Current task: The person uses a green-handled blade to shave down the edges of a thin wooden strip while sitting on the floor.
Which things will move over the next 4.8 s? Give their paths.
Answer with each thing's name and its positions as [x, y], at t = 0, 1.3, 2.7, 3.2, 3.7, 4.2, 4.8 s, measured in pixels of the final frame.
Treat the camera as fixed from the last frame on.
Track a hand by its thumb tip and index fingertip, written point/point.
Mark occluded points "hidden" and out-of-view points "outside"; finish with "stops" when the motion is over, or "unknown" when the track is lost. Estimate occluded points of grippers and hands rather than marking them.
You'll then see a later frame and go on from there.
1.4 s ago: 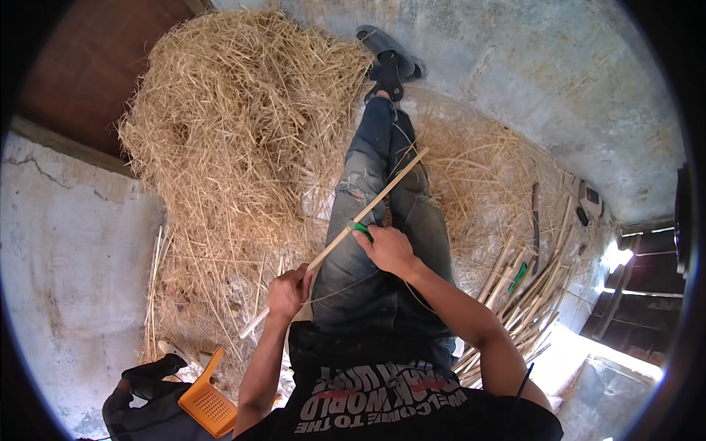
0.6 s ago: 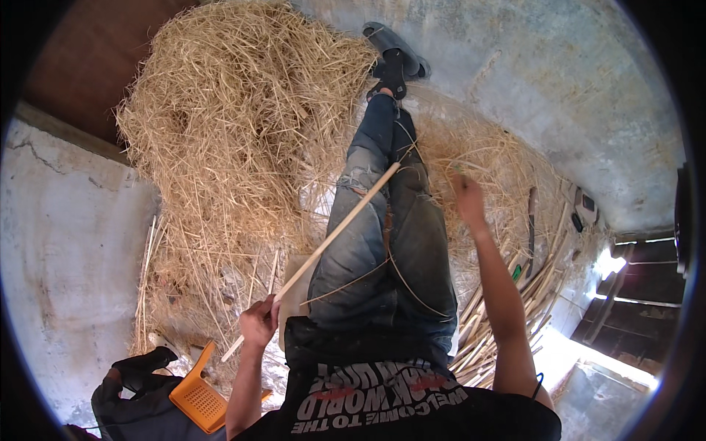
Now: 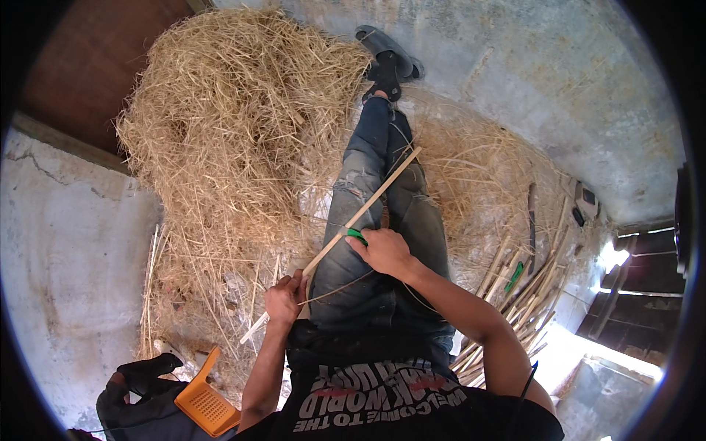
thin wooden strip: [331, 245] [328, 249] [334, 242] [327, 247] [302, 269] [305, 262] [325, 242]
green utility knife: [356, 235] [356, 234] [377, 227] [359, 231] [385, 208] [452, 161] [354, 228]
left hand: [304, 279]/[300, 273] [302, 282]/[299, 276] [307, 273]/[308, 266] [300, 278]/[303, 267] [264, 304]/[269, 294] [276, 299]/[273, 291] [304, 272]/[297, 270]
right hand: [350, 241]/[368, 245] [349, 239]/[368, 245] [370, 230]/[388, 241] [352, 234]/[369, 244] [378, 205]/[387, 215] [445, 161]/[439, 173] [347, 233]/[365, 240]

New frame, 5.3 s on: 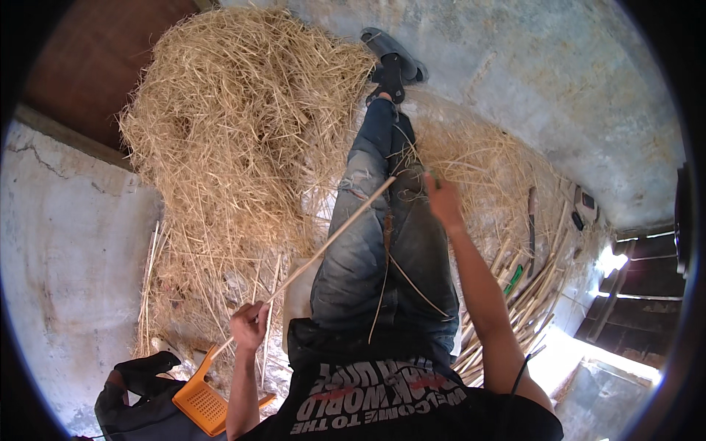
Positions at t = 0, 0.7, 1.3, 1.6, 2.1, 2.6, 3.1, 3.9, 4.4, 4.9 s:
thin wooden strip: [303, 268] [285, 264] [286, 264] [282, 264] [280, 261] [280, 261] [256, 250] [256, 229] [318, 183] [419, 171]
green utility knife: [432, 178] [385, 257] [378, 259] [378, 261] [382, 257] [387, 255] [509, 187] [498, 137] [476, 165] [510, 118]
long bent wood shaving: [389, 256] [375, 291] [369, 291] [369, 289] [368, 286] [372, 278] hidden hidden hidden hidden
left hand: [267, 307]/[262, 304] [258, 302]/[255, 300] [261, 304]/[259, 306] [257, 305]/[256, 311] [258, 306]/[259, 317] [257, 305]/[259, 312] [241, 311]/[249, 311] [249, 302]/[261, 308] [297, 262]/[316, 261] [346, 282]/[371, 278]
right hand: [427, 174]/[435, 190] [384, 282]/[397, 268] [382, 281]/[389, 265] [382, 279]/[386, 269] [381, 281]/[387, 269] [382, 278]/[396, 269] [500, 190]/[502, 182] [483, 139]/[487, 137] [457, 168]/[466, 175] [450, 107]/[485, 134]

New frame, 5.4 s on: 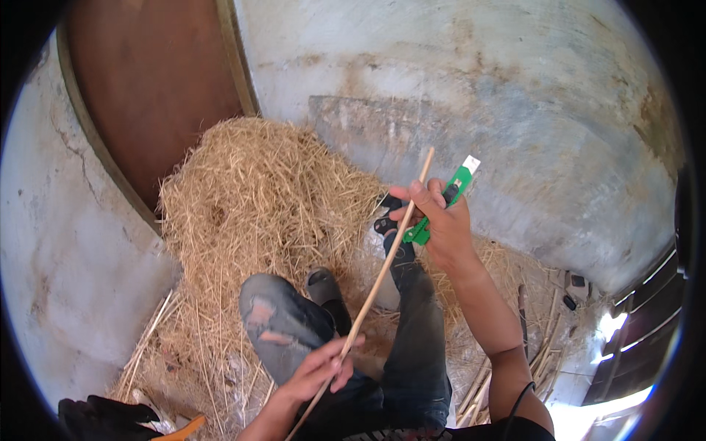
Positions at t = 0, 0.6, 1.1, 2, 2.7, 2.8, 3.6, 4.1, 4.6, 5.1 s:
thin wooden strip: [375, 289] [321, 274] [364, 258] [394, 236] [393, 253] [395, 252] [387, 247] [383, 251] [381, 255] [377, 263]
green utility knife: [450, 194] [371, 219] [419, 179] [411, 236] [469, 181] [465, 182] [408, 232] [413, 231] [457, 202] [417, 228]
left hand: [337, 359]/[360, 338] [305, 298]/[330, 274] [355, 262]/[370, 246] [388, 232]/[396, 224] [377, 260]/[391, 255] [378, 260]/[392, 255] [388, 248]/[397, 238] [387, 252]/[392, 236] [381, 255]/[392, 246] [383, 255]/[392, 247]
right hand: [417, 185]/[440, 205] [359, 236]/[378, 251] [406, 184]/[419, 192] [406, 238]/[418, 245] [459, 179]/[457, 190] [454, 180]/[452, 190] [402, 235]/[415, 243] [410, 229]/[423, 235] [450, 200]/[454, 214] [415, 228]/[428, 236]

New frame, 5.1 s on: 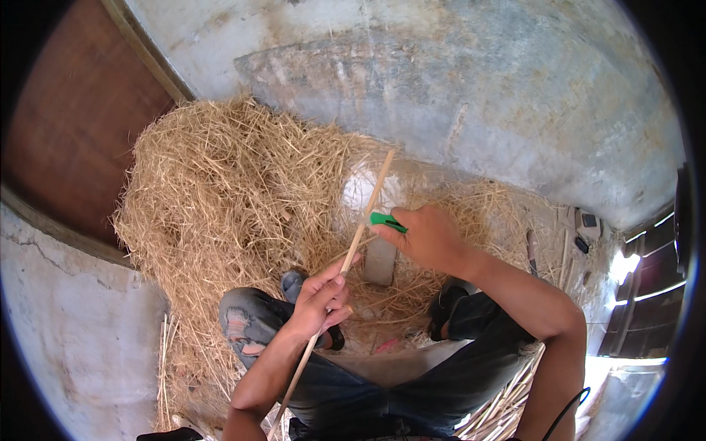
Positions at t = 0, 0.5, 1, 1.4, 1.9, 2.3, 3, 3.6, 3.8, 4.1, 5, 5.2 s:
thin wooden strip: [336, 287] [334, 287] [347, 279] [345, 280] [342, 286] [343, 293] [339, 287] [353, 295] [341, 289] [344, 285] [345, 284] [341, 295]
green utility knife: [387, 223] [474, 147] [400, 186] [389, 234] [415, 184] [487, 126] [392, 222] [476, 136] [484, 144] [397, 229] [434, 162] [500, 124]
right hand: [382, 226]/[405, 227] [461, 146]/[461, 169] [381, 196]/[384, 215] [380, 239]/[403, 244] [403, 189]/[421, 196] [475, 123]/[486, 150] [384, 233]/[409, 233] [467, 131]/[481, 158] [472, 142]/[482, 168] [390, 239]/[405, 238] [433, 156]/[450, 178] [484, 128]/[492, 158]

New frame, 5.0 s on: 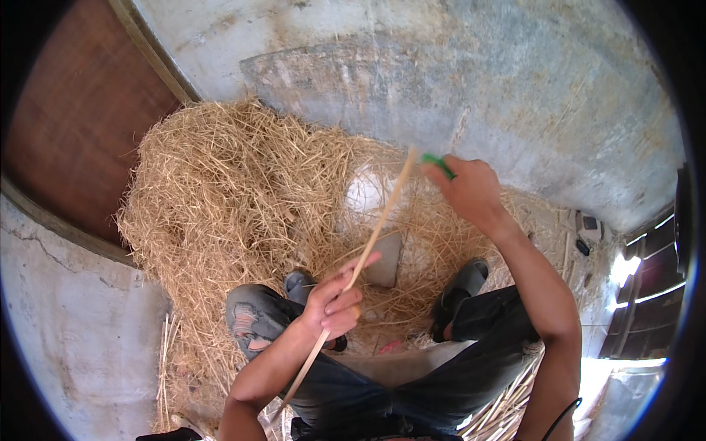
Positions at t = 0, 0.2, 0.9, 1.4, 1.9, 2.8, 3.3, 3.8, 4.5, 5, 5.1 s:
green utility knife: [438, 164] [501, 128] [413, 203] [383, 256] [466, 174] [430, 179] [425, 176] [489, 140] [490, 144] [413, 210] [411, 204]
left hand: [347, 277]/[375, 258] [340, 290]/[368, 268] [341, 285]/[359, 256] [340, 290]/[356, 257] [340, 297]/[359, 261] [353, 288]/[364, 250] [352, 286]/[363, 249] [341, 296]/[357, 258] [344, 302]/[361, 265] [343, 292]/[357, 255] [345, 290]/[357, 254]
right hand: [437, 158]/[453, 180] [486, 132]/[494, 160] [395, 223]/[417, 228] [382, 256]/[395, 250] [447, 179]/[459, 194] [417, 188]/[435, 194] [412, 185]/[430, 195] [482, 138]/[484, 159] [481, 146]/[486, 171] [406, 220]/[428, 220] [415, 197]/[435, 202]

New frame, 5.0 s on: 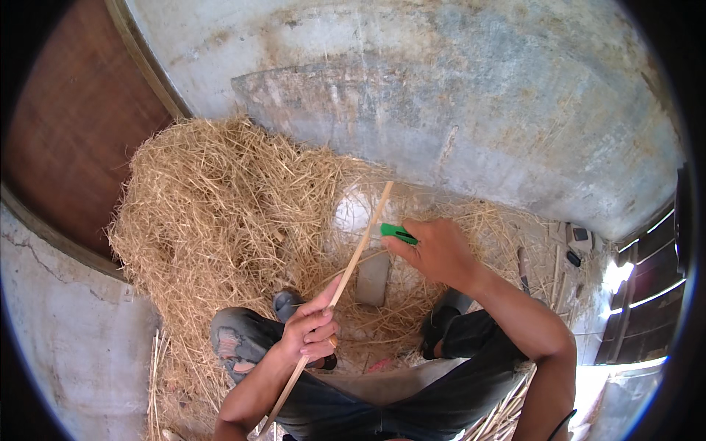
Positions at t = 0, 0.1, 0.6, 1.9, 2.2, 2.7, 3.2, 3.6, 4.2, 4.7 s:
thin wooden strip: [331, 306] [329, 304] [325, 315] [113, 236] [306, 268] [360, 265] [362, 258] [387, 242] [361, 231] [352, 248]
green utility knife: [397, 233] [395, 226] [429, 219] [376, 250] [380, 226] [414, 214] [424, 210] [406, 218] [375, 274] [367, 275]
left hand: [328, 314]/[342, 278] [331, 312]/[343, 276] [321, 323]/[336, 286] [82, 263]/[94, 201] [268, 285]/[274, 242] [324, 326]/[325, 279] [310, 335]/[311, 296] [325, 331]/[350, 305] [350, 285]/[365, 286] [343, 289]/[356, 279]
right hand: [390, 242]/[412, 242] [400, 219]/[420, 223] [419, 225]/[431, 232] [356, 264]/[366, 258] [356, 236]/[352, 238] [388, 214]/[379, 229] [395, 207]/[392, 228] [385, 227]/[385, 239] [365, 284]/[390, 282] [359, 283]/[387, 279]

